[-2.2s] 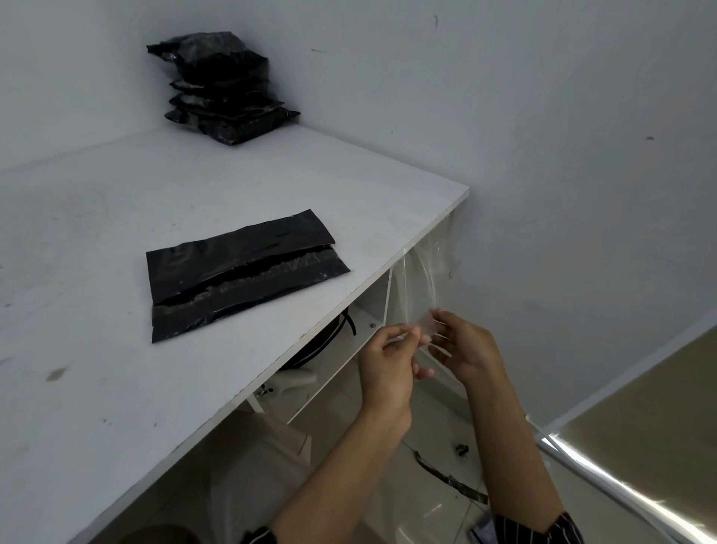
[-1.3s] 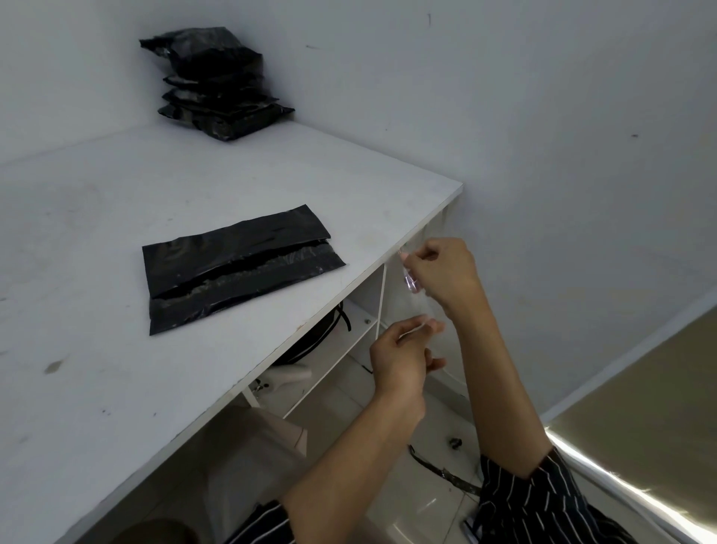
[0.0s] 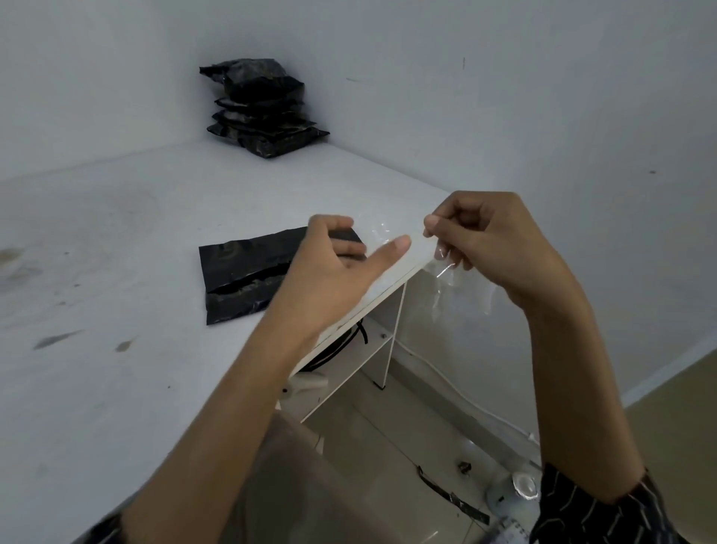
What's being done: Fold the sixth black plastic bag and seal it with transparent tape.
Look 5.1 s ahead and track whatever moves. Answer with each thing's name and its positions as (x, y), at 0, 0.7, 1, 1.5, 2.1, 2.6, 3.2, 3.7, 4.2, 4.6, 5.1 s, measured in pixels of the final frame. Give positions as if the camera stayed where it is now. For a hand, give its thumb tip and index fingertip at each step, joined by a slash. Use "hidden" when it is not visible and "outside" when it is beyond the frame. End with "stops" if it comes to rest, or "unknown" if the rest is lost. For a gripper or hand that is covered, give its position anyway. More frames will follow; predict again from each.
small black plastic bag: (267, 274) (267, 274) (267, 274) (267, 274) (267, 274) (267, 274) (267, 274) (267, 274) (267, 274) (267, 274) (288, 267)
transparent tape strip: (431, 258) (352, 257) (323, 234) (285, 225) (283, 245) (289, 258) (286, 263) stops
left hand: (412, 236)/(357, 221) (350, 212)/(336, 223) (298, 178)/(288, 186) (225, 219)/(229, 220) (232, 242)/(238, 256) (235, 255)/(240, 265) (207, 264)/(180, 255) (299, 279)/(284, 247) (293, 248)/(275, 222) (252, 254)/(235, 228) (281, 257)/(252, 228)
right hand: (425, 219)/(424, 238) (344, 285)/(354, 230) (356, 280)/(358, 275) (337, 211)/(341, 228) (333, 232)/(343, 246) (334, 240)/(346, 251) (353, 235)/(369, 222) (308, 282)/(297, 263) (305, 245)/(305, 222) (348, 252)/(333, 221) (309, 252)/(321, 224)

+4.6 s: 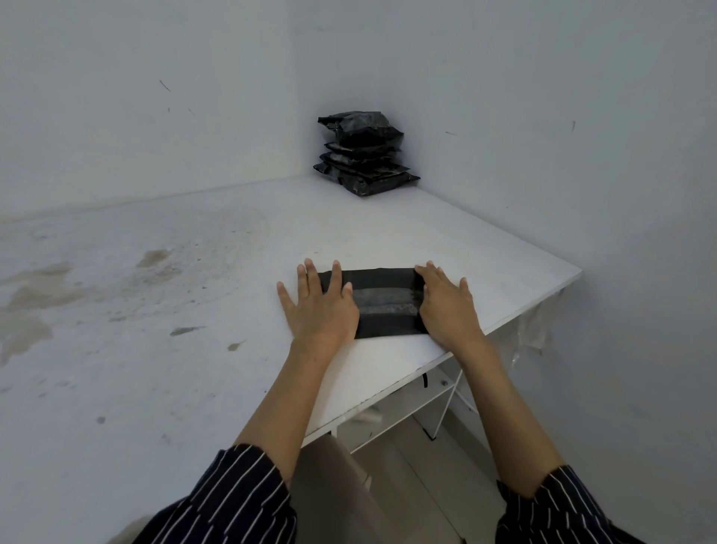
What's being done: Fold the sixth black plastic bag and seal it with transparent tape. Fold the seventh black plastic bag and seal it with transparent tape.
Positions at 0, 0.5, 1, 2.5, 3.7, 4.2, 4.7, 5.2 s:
small black plastic bag: (379, 303) (376, 302) (374, 299) (288, 182) stops
transparent tape strip: (384, 301) (377, 301) (376, 299) (288, 181) stops
left hand: (343, 284)/(330, 258) (369, 292)/(347, 261) (325, 278)/(293, 274) (268, 198)/(256, 189) (167, 215)/(165, 223) outside outside outside
right hand: (430, 295)/(419, 263) (394, 290)/(408, 265) (430, 276)/(439, 270) (318, 181)/(327, 174) (223, 202)/(225, 205) (21, 273)/(36, 269) outside outside

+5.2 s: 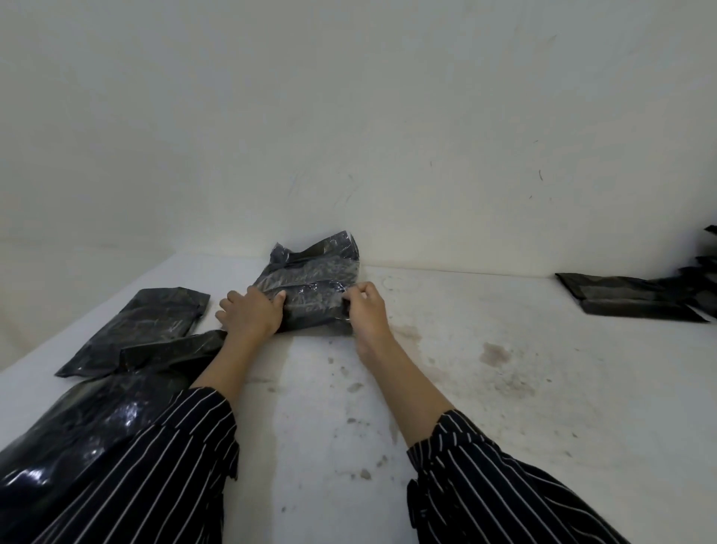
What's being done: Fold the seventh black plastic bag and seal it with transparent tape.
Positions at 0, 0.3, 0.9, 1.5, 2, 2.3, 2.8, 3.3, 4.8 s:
glossy wrinkled black plastic bag: (307, 287) (345, 274) (486, 334) (656, 447) (652, 521) (639, 540) outside (636, 536) (602, 517)
left hand: (281, 289)/(249, 295) (313, 277)/(291, 291) (444, 365)/(433, 338) (561, 456)/(548, 419) (579, 532)/(565, 497) outside/(503, 470) (641, 503)/(613, 436) (704, 534)/(674, 463) (606, 460)/(556, 394)
right hand: (348, 297)/(350, 296) (405, 292)/(414, 291) (584, 318)/(611, 261) outside (696, 364)/(714, 369) (653, 389)/(659, 381) (646, 489)/(619, 439) outside (634, 456)/(622, 411)

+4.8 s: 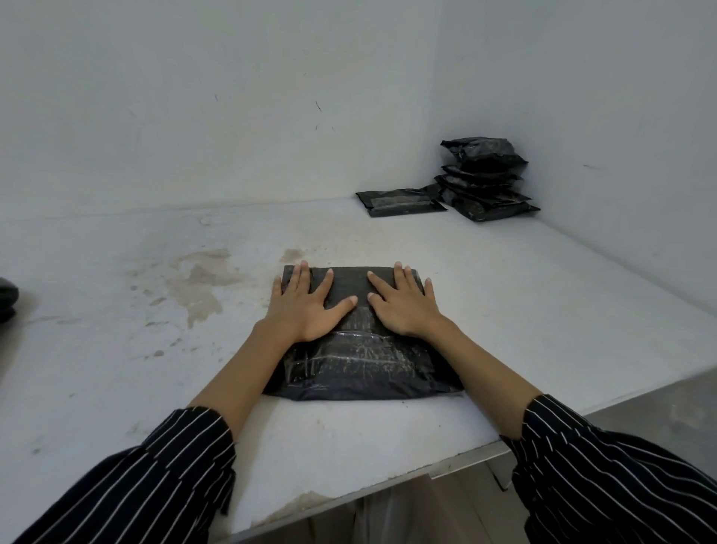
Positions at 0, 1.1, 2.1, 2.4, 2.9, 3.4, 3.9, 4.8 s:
glossy wrinkled black plastic bag: (358, 337) (359, 324) (360, 352) (362, 353) (361, 353) (364, 353) (433, 334) (466, 329)
left hand: (351, 297)/(330, 269) (302, 285)/(303, 273) (273, 293)/(293, 313) (348, 311)/(362, 293) (352, 335)/(363, 302) (346, 335)/(337, 296) (408, 316)/(413, 298) (624, 344)/(639, 330)
right hand: (372, 292)/(373, 270) (421, 283)/(424, 270) (454, 322)/(428, 338) (446, 318)/(425, 337) (373, 335)/(359, 302) (392, 347)/(404, 307) (472, 323)/(481, 311) (708, 390)/(691, 386)

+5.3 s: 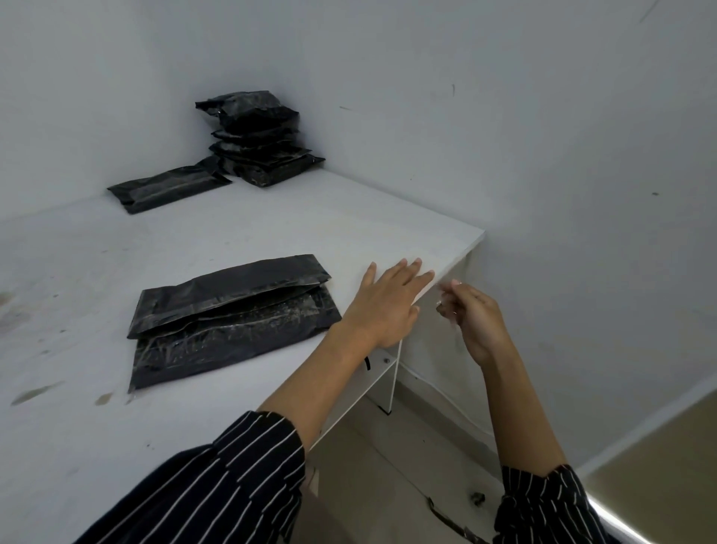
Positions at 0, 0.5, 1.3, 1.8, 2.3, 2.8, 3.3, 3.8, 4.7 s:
transparent tape strip: (446, 294) (455, 286) (389, 236) (243, 251) (179, 244) (186, 245) (205, 262) (202, 248) (196, 264)
left hand: (415, 301)/(430, 264) (414, 301)/(430, 262) (383, 212)/(369, 202) (181, 188)/(166, 159) (82, 180)/(73, 167) (64, 201)/(82, 198) (96, 233)/(113, 229) (104, 230)/(114, 210) (165, 285)/(169, 258)
right hand: (452, 283)/(438, 288) (468, 273)/(469, 284) (401, 213)/(402, 225) (266, 269)/(253, 242) (234, 301)/(228, 241) (250, 239)/(252, 242) (258, 274)/(260, 257) (261, 253)/(254, 258) (220, 261)/(213, 264)

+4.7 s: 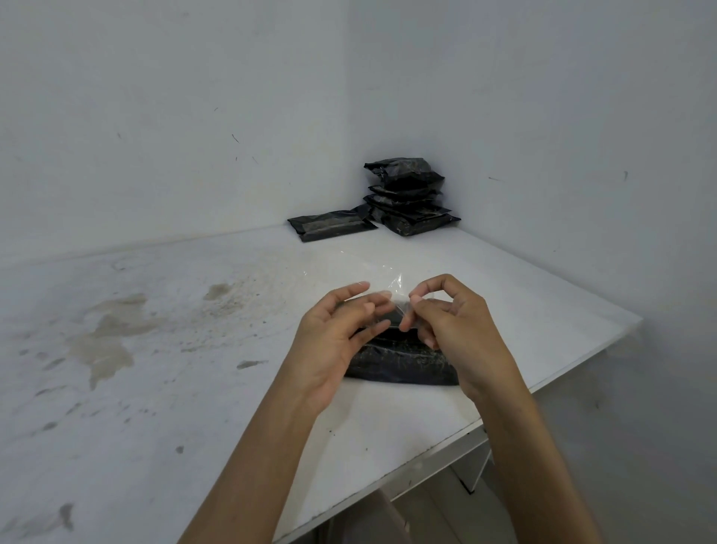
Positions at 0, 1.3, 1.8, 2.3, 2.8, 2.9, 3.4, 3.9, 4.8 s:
transparent tape strip: (394, 296) (383, 298) (384, 310) (377, 303) (371, 285) (371, 279) (376, 285) (393, 288) (405, 283)
left hand: (370, 307)/(372, 287) (371, 308)/(374, 290) (370, 307)/(370, 287) (366, 307)/(367, 285) (370, 288)/(355, 244) (364, 293)/(356, 248) (310, 288)/(338, 291) (303, 243)/(359, 285) (350, 255)/(354, 259)
right hand: (414, 297)/(408, 299) (395, 288)/(412, 283) (386, 291)/(383, 299) (391, 280)/(391, 287) (393, 294)/(385, 272) (398, 295)/(388, 273) (422, 303)/(404, 284) (430, 297)/(410, 281) (452, 297)/(460, 300)

